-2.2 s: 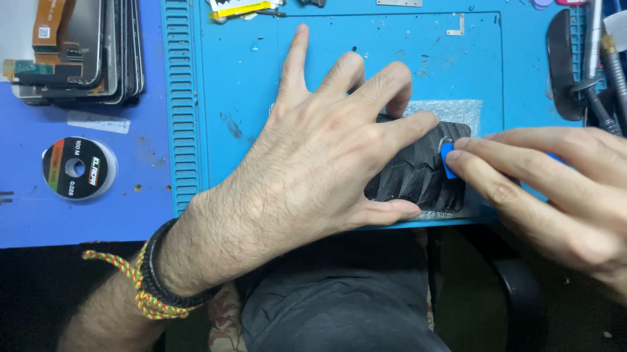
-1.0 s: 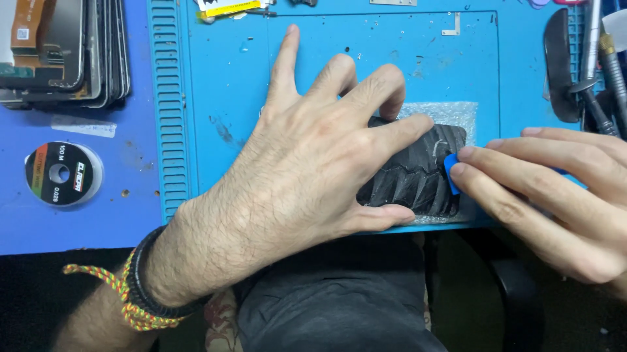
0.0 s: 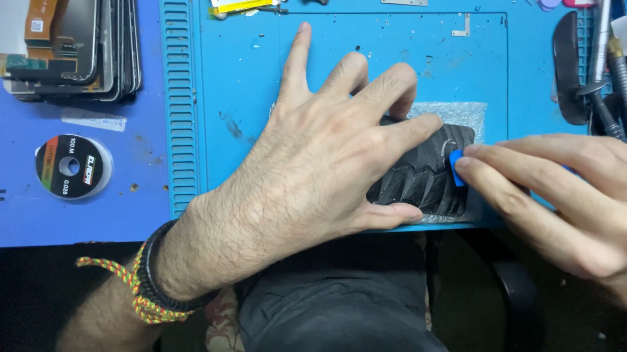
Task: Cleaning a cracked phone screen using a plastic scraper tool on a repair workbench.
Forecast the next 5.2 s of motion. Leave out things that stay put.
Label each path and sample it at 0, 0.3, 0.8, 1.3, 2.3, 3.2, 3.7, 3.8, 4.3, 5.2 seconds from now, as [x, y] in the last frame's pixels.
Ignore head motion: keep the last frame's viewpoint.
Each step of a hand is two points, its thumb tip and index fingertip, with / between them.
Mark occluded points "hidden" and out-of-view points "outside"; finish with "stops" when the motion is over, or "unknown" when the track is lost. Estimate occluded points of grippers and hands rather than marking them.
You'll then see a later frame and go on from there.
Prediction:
blue plastic scraper: [456, 168] [454, 167] [458, 168] [454, 171] [464, 170] [467, 159] [464, 165] [466, 170] [464, 172] [462, 163]
right hand: [506, 199]/[462, 159] [501, 196]/[461, 155] [505, 195]/[467, 158] [500, 199]/[461, 161] [500, 199]/[470, 161] [513, 187]/[479, 146] [514, 203]/[475, 155] [512, 209]/[475, 161] [505, 201]/[475, 163] [512, 201]/[471, 154]

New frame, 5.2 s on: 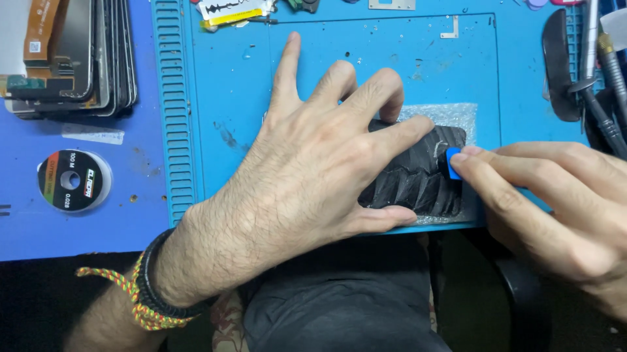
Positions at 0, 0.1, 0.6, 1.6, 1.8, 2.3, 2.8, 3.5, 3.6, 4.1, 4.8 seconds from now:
blue plastic scraper: [452, 164] [450, 178] [450, 176] [451, 176] [451, 166] [449, 164] [473, 177] [461, 164] [459, 182] [460, 179] [457, 169]
left hand: [406, 224]/[422, 123] [405, 225]/[421, 122] [405, 222]/[421, 121] [403, 224]/[423, 122] [406, 225]/[424, 125] [407, 227]/[423, 125] [406, 220]/[423, 120] [406, 225]/[422, 121] [407, 227]/[420, 122] [409, 225]/[431, 120] [403, 221]/[435, 122]
right hand: [503, 200]/[459, 155] [491, 204]/[455, 170] [493, 201]/[454, 166] [491, 200]/[459, 165] [501, 198]/[461, 154] [498, 197]/[455, 151] [513, 210]/[485, 171] [501, 188]/[471, 154] [508, 212]/[470, 173] [504, 209]/[468, 172] [506, 195]/[466, 157]

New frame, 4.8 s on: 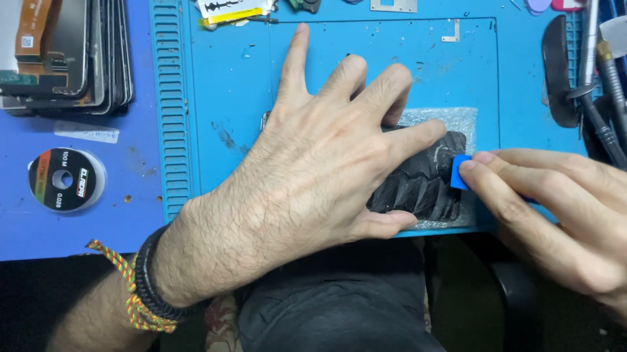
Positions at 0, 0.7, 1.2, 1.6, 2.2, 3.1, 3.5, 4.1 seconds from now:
blue plastic scraper: [458, 172] [456, 170] [458, 170] [459, 180] [482, 179] [461, 175] [459, 171] [461, 170]
right hand: [506, 199]/[467, 161] [504, 208]/[465, 157] [509, 199]/[467, 157] [509, 206]/[468, 164] [522, 209]/[491, 169] [509, 218]/[469, 165] [508, 217]/[472, 158] [504, 213]/[473, 161]

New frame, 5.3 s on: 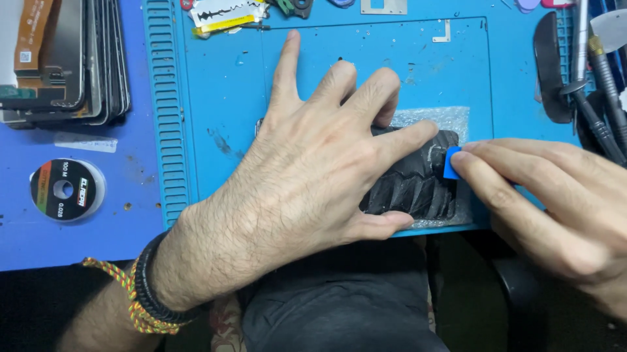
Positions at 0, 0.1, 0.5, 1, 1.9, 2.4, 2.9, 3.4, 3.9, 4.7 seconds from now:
blue plastic scraper: [450, 163] [451, 173] [450, 162] [450, 162] [449, 177] [448, 171] [447, 167] [449, 167] [452, 181] [450, 170]
left hand: [403, 228]/[428, 126] [403, 227]/[428, 126] [404, 230]/[428, 124] [404, 229]/[427, 126] [406, 227]/[439, 120] stops
right hand: [504, 205]/[461, 152] [496, 206]/[463, 162] [501, 187]/[462, 146] [496, 191]/[463, 149] [488, 218]/[458, 164] [490, 213]/[455, 157] [495, 209]/[457, 150] [497, 205]/[456, 149] [497, 224]/[459, 170] [493, 191]/[461, 151]

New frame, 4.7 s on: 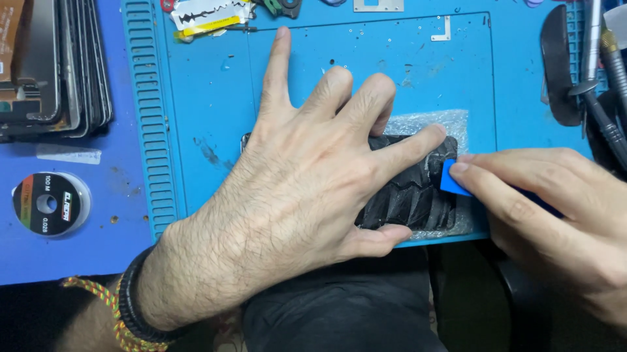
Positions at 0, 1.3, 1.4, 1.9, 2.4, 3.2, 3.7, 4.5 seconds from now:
blue plastic scraper: [450, 178] [464, 190] [462, 189] [454, 185] [450, 182] [449, 177] [448, 174] [442, 174]
right hand: [495, 201]/[460, 160] [488, 204]/[469, 176] [483, 207]/[469, 178] [507, 230]/[464, 178] [502, 235]/[460, 174] [506, 230]/[459, 171] [503, 219]/[457, 168] [501, 212]/[451, 161]

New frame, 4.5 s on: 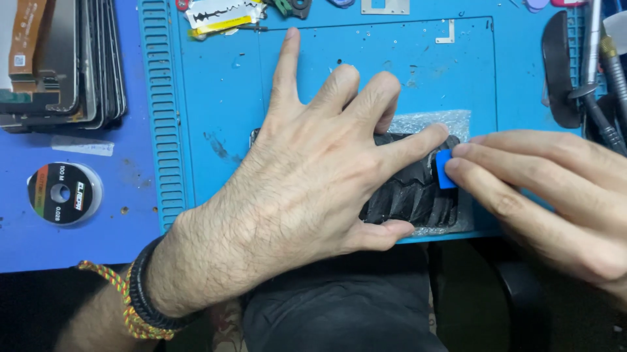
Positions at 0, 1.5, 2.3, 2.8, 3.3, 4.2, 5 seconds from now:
left hand: [403, 235]/[444, 127] [398, 236]/[434, 129] [398, 235]/[433, 130] [396, 235]/[430, 132] [400, 234]/[435, 131] [397, 233]/[431, 129] [396, 234]/[427, 129]

